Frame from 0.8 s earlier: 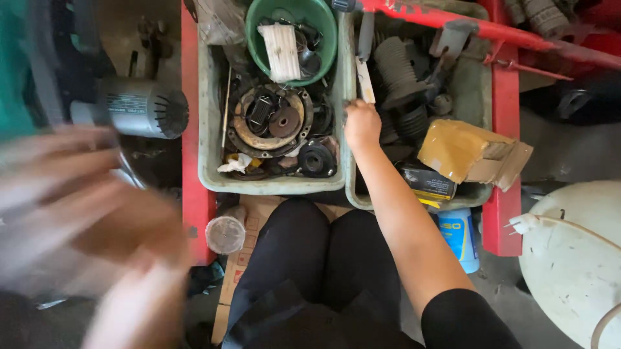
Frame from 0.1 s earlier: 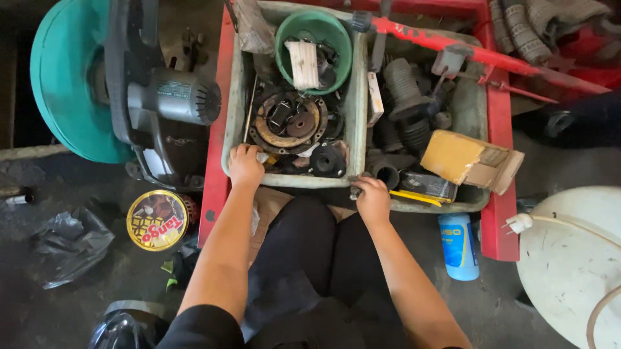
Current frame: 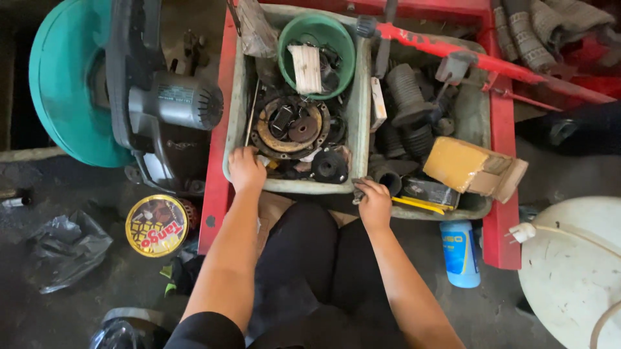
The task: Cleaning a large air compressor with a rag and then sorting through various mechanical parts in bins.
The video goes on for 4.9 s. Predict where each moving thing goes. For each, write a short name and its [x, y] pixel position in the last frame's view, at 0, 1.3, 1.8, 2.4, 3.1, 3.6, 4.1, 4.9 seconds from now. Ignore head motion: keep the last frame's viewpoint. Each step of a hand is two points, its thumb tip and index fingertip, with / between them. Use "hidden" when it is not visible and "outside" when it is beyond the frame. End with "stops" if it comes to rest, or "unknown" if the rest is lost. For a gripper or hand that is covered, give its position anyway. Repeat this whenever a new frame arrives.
small dark gray rag: [359, 191] [370, 160] [361, 187] [366, 113] [372, 125] [368, 180] [371, 124] [372, 105]
left hand: [258, 160]/[254, 150] [266, 160]/[256, 148] [266, 159]/[252, 150] [271, 162]/[256, 152] stops
right hand: [367, 194]/[357, 184] [373, 176]/[366, 159] [368, 199]/[358, 183] [375, 123]/[364, 111] [376, 142]/[368, 127] [374, 195]/[364, 179] [375, 138]/[367, 128] [375, 111]/[374, 109]

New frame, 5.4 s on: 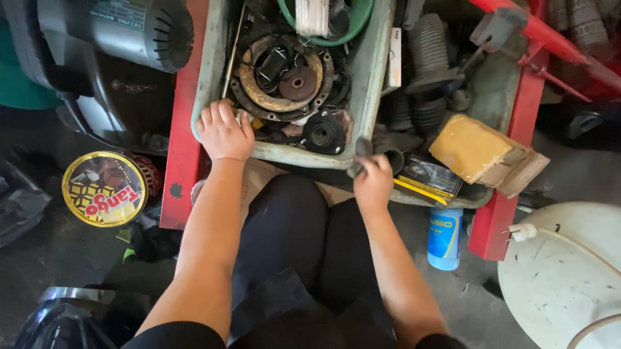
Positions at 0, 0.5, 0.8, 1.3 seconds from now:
small dark gray rag: [361, 155] [268, 144] [271, 155] [295, 147]
right hand: [367, 170]/[358, 157] [278, 156]/[268, 145] [281, 161]/[272, 150] [299, 152]/[297, 144]

